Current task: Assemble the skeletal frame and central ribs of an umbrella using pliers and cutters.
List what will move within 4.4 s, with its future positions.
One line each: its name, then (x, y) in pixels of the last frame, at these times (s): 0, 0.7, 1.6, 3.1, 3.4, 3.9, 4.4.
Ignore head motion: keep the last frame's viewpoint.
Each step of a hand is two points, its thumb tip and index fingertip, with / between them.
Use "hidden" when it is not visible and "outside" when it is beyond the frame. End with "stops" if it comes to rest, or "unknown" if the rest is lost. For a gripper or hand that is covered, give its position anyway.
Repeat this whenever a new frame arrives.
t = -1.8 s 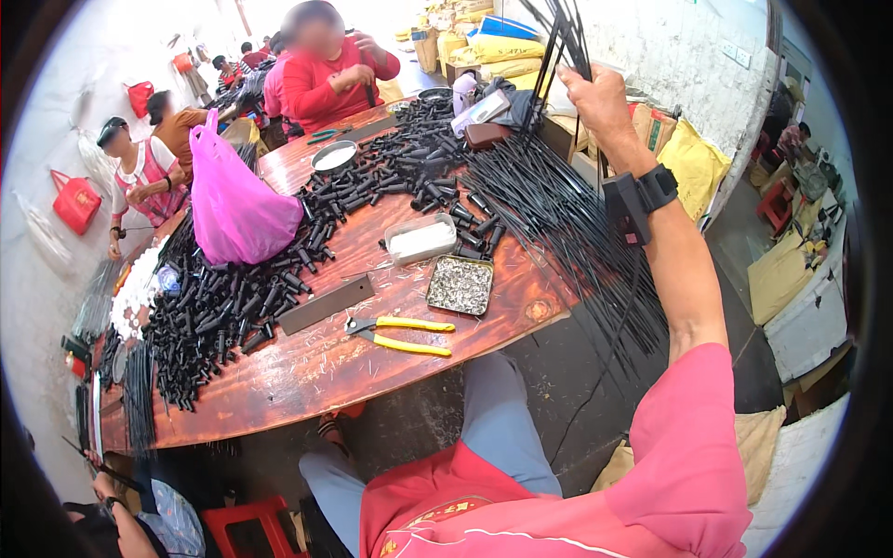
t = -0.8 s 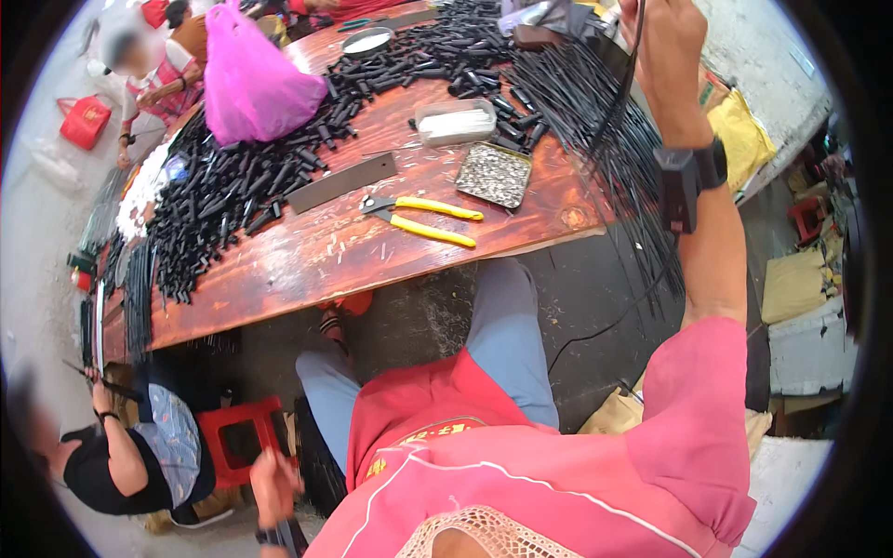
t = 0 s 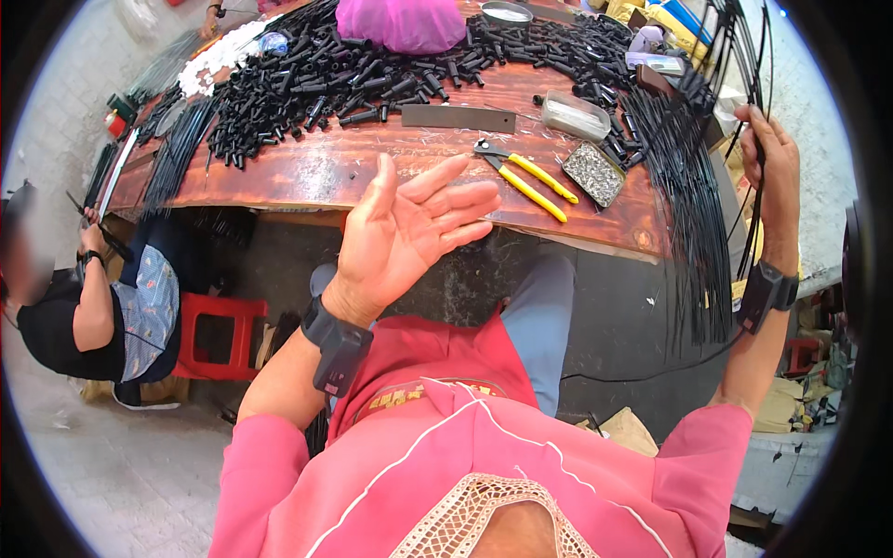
bundle of black umbrella ribs: (746, 112) (464, 122) (347, 162) (357, 182) (365, 182) (418, 203) (399, 149)
left hand: (382, 154)/(472, 162) (500, 163)/(525, 143) (336, 105)/(359, 57) (327, 123)/(362, 75) (347, 125)/(381, 78) (391, 137)/(445, 100) (403, 124)/(438, 98)
right hand: (752, 109)/(736, 113) (525, 204)/(523, 221) (568, 316)/(559, 314) (726, 333)/(724, 344) (653, 276)/(643, 259) (439, 288)/(422, 307) (437, 245)/(414, 240)

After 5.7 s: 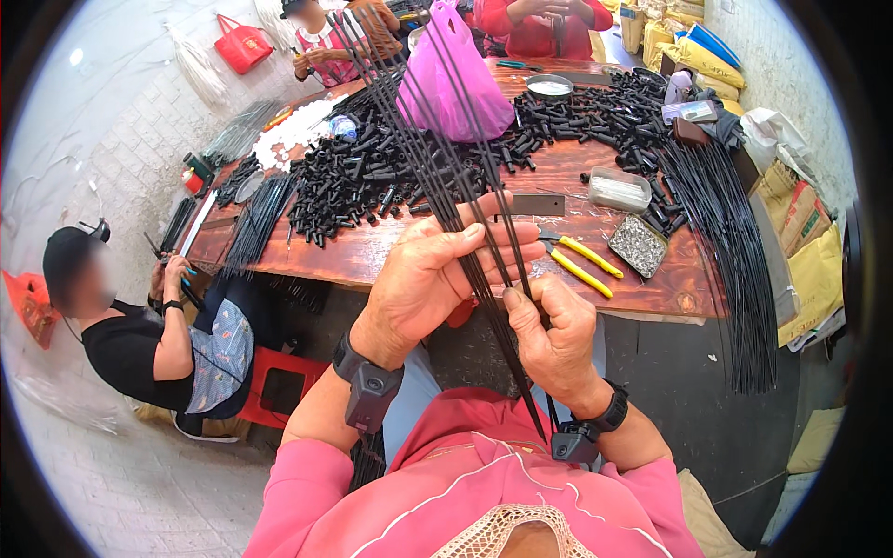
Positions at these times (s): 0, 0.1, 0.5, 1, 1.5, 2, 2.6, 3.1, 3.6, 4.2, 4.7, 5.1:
bundle of black umbrella ribs: (463, 237) (465, 236) (474, 227) (489, 198) (489, 223) (486, 275) (499, 265) (506, 263) (530, 261) (523, 250) (513, 257) (500, 263)
thin silver wire: hidden hidden hidden hidden hidden hidden hidden hidden hidden hidden (628, 176) (517, 182)
left hand: (477, 222)/(504, 196) (478, 225)/(506, 197) (488, 227)/(512, 198) (495, 153)/(523, 150) (512, 250)/(527, 240) (484, 321)/(492, 302) (512, 211)/(513, 166) (523, 189)/(534, 195) (517, 191)/(531, 192) (510, 201)/(519, 202) (516, 189)/(533, 191) (504, 183)/(522, 183)
right hand: (510, 292)/(526, 306) (505, 300)/(518, 309) (492, 325)/(480, 318) (490, 280)/(482, 280) (494, 319)/(488, 313) (493, 342)/(494, 337) (499, 343)/(496, 337) (500, 342)/(501, 336) (544, 204)/(554, 208) (624, 183)/(622, 181) (634, 174)/(631, 171) (563, 203)/(540, 186)

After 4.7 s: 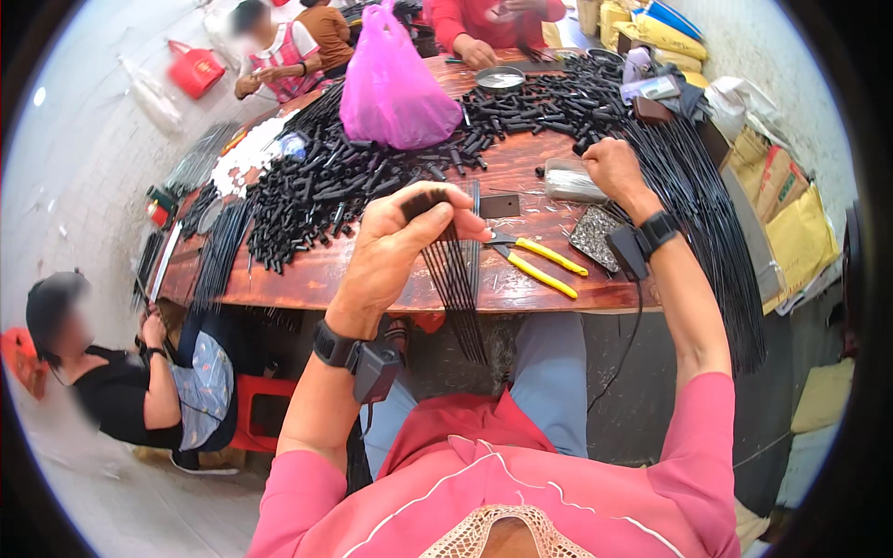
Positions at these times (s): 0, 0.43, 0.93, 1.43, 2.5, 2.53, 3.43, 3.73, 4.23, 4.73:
bundle of black umbrella ribs: (452, 276) (441, 283) (433, 285) (439, 282) (450, 278) (451, 277) (463, 272) (459, 274) stops
thin silver wire: (582, 162) (447, 196) (436, 192) (446, 187) (455, 186) (456, 186) (460, 182) (450, 189) (450, 187) (411, 280)
left hand: (446, 203)/(467, 201) (434, 198)/(455, 195) (431, 204)/(454, 201) (438, 204)/(460, 201) (466, 212)/(484, 199) (466, 211)/(484, 198) (481, 211)/(497, 203) (474, 219)/(490, 212) (462, 205)/(474, 199) (469, 265)/(461, 212)
right hand: (589, 159)/(585, 156) (500, 212)/(472, 197) (495, 207)/(457, 193) (507, 200)/(461, 180) (506, 177)/(475, 186) (507, 176)/(476, 185) (504, 176)/(479, 167) (484, 177)/(450, 147) (448, 300)/(449, 267) (441, 318)/(433, 296)

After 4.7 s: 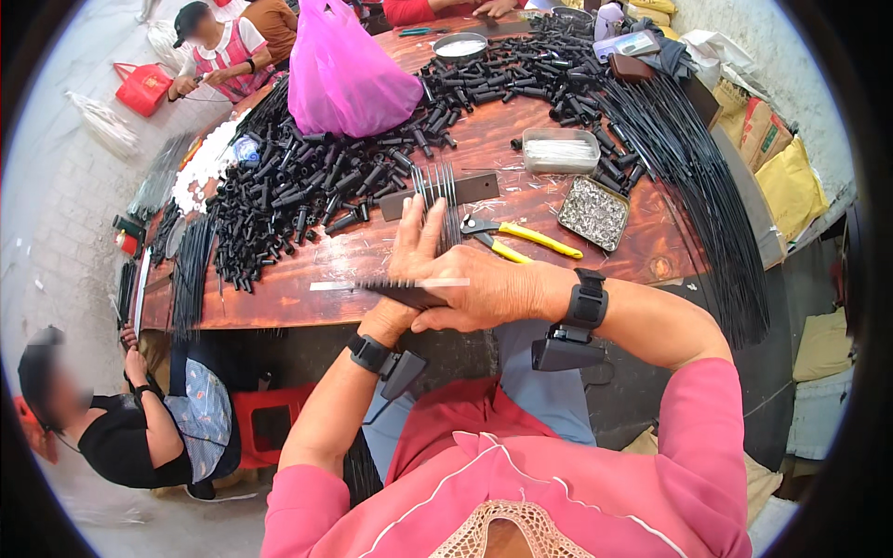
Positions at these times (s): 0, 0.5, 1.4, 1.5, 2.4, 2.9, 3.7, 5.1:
bundle of black umbrella ribs: (435, 272) (442, 326) (451, 316) (451, 318) (450, 329) hidden hidden hidden
thin silver wire: (391, 285) (424, 480) (350, 289) (351, 305) (396, 459) hidden hidden hidden
left hand: (453, 257)/(437, 199) (474, 269)/(450, 208) (476, 278)/(451, 215) stops
right hand: (428, 326)/(417, 302) (444, 376)/(449, 367) (569, 144)/(568, 143) (570, 144)/(568, 142) (477, 174)/(460, 170) (468, 174)/(450, 168) (470, 166)/(456, 164) (462, 172)/(447, 171)

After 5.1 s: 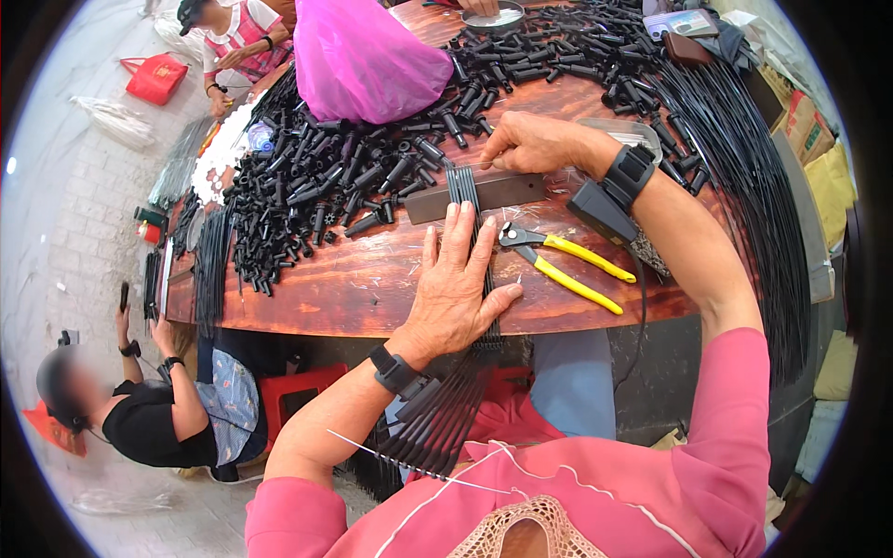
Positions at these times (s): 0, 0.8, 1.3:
right hand: (500, 166)/(482, 164) (493, 164)/(472, 159) (499, 136)/(500, 124)

